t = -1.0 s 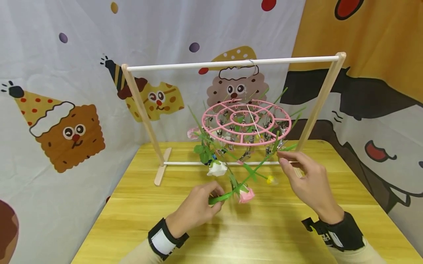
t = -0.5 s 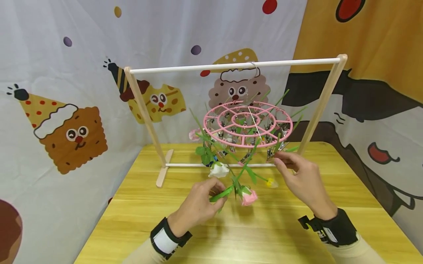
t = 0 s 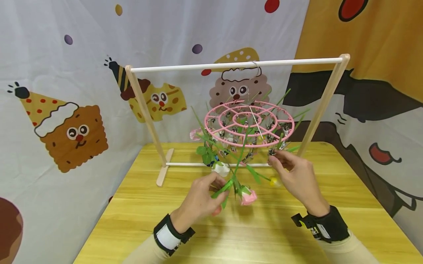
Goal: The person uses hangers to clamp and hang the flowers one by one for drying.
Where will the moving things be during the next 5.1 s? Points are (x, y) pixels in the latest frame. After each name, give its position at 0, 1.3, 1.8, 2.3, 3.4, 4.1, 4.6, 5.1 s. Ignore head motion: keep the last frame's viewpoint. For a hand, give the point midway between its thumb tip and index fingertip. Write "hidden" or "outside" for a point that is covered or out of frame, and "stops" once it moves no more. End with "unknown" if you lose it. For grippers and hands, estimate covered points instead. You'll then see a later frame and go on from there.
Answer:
pink tulip with long green stem: (235, 173) (238, 166) stops
left hand: (230, 191) (240, 186) (245, 183) (246, 181) (247, 180) (250, 181) stops
right hand: (273, 157) (263, 157) (258, 161) stops

